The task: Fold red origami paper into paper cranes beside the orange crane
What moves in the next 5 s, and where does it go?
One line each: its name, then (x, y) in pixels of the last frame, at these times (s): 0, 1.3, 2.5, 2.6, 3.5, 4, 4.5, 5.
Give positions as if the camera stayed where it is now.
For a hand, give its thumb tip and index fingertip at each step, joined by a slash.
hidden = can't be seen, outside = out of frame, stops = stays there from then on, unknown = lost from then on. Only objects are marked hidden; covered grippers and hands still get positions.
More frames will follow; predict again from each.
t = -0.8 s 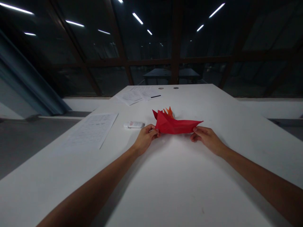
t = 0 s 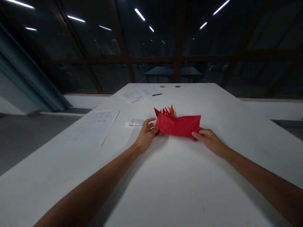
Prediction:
red origami paper sheet: (178, 126) (175, 132) (178, 136) (178, 138) (178, 137) (176, 135) (176, 137) (172, 140)
left hand: (161, 128)/(156, 120) (164, 129)/(161, 122) (166, 136)/(163, 126) (166, 136)/(163, 126) (165, 128)/(162, 130) (162, 126)/(160, 129) (166, 137)/(165, 128) (168, 135)/(168, 125)
right hand: (192, 133)/(194, 140) (192, 132)/(192, 137) (193, 137)/(191, 134) (193, 137)/(190, 132) (193, 132)/(190, 130) (193, 129)/(193, 120) (191, 133)/(188, 128) (184, 137)/(183, 128)

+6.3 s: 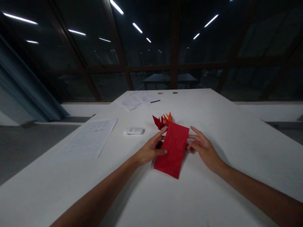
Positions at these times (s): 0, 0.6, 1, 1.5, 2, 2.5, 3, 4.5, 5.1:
red origami paper sheet: (173, 149) (173, 151) (173, 152) (173, 151) (174, 152) (174, 156) (174, 154) (174, 158) (169, 164)
left hand: (169, 152)/(169, 129) (168, 149)/(170, 133) (168, 149)/(170, 135) (167, 148)/(168, 133) (169, 150)/(170, 137) (171, 144)/(170, 140) (170, 144)/(167, 136) (172, 146)/(171, 138) (171, 149)/(172, 138)
right hand: (188, 141)/(189, 128) (189, 141)/(190, 137) (189, 141)/(191, 139) (187, 142)/(186, 138) (183, 148)/(185, 153) (185, 145)/(182, 149) (183, 149)/(179, 146) (195, 137)/(179, 148) (182, 151)/(178, 151)

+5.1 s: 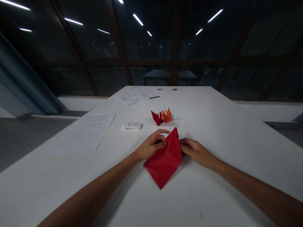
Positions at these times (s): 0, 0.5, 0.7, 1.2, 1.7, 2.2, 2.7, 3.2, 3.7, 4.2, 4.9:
red origami paper sheet: (166, 158) (164, 159) (163, 160) (164, 161) (167, 160) (171, 149) (171, 148) (171, 148) (171, 144) (173, 139) (173, 136)
left hand: (169, 144)/(170, 134) (170, 144)/(170, 135) (170, 147)/(171, 136) (169, 147)/(172, 138) (171, 147)/(170, 138) (167, 137)/(169, 130) (166, 134)/(169, 132) (166, 133)/(169, 134) (164, 132)/(168, 133) (166, 141)/(164, 127) (162, 136)/(162, 123)
right hand: (179, 146)/(175, 147) (179, 147)/(177, 154) (177, 152)/(176, 154) (176, 153)/(176, 156) (176, 152)/(176, 152) (181, 143)/(183, 127) (181, 143)/(183, 128) (181, 143)/(183, 127) (183, 140)/(183, 127) (185, 138)/(183, 129) (186, 136)/(184, 129)

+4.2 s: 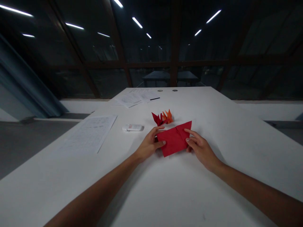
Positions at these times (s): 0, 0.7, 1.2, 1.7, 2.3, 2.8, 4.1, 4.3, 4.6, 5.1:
red origami paper sheet: (174, 140) (174, 137) (174, 136) (173, 137) (169, 135) (172, 139) (178, 144) (180, 160) (176, 156) (172, 147)
left hand: (168, 142)/(165, 128) (163, 137)/(163, 124) (163, 139)/(164, 127) (170, 142)/(169, 133) (163, 129)/(161, 129) (165, 134)/(163, 136) (177, 144)/(176, 138) (180, 146)/(176, 138) (174, 140)/(169, 134) (170, 137)/(167, 135)
right hand: (186, 138)/(184, 130) (187, 137)/(185, 130) (184, 140)/(181, 133) (183, 144)/(178, 135) (189, 137)/(192, 125) (189, 147)/(180, 137) (184, 142)/(182, 142) (184, 142)/(183, 144) (185, 150)/(180, 137) (182, 158)/(176, 153)

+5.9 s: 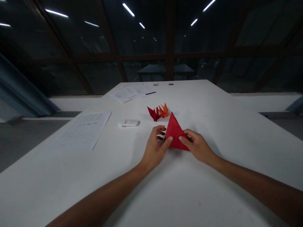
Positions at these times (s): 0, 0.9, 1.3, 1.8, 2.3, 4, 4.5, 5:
red origami paper sheet: (175, 134) (175, 142) (175, 143) (174, 144) (175, 144) (176, 139) (177, 139) (179, 139)
left hand: (170, 137)/(167, 131) (176, 142)/(174, 142) (177, 142)/(173, 141) (173, 143)/(173, 141) (166, 142)/(167, 133) unknown
right hand: (179, 138)/(178, 138) (178, 141)/(174, 138) (178, 142)/(173, 139) (176, 145)/(175, 138) (185, 139)/(181, 137) (188, 134)/(182, 133) stops

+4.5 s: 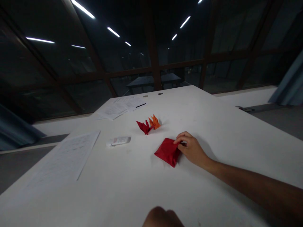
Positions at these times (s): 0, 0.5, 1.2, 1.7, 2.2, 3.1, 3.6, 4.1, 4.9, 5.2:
red origami paper sheet: (169, 152) (171, 152) (168, 152) (169, 151) (168, 152) (166, 161) (164, 161) (163, 165) (161, 165) (161, 164)
right hand: (179, 144)/(174, 145) (178, 144)/(173, 145) (179, 145)/(173, 145) (180, 145)/(173, 145) (179, 146)/(173, 146) (176, 150)/(169, 149) (174, 155)/(165, 152) (169, 160)/(164, 155) (167, 174)/(169, 168) (169, 171)/(168, 168)

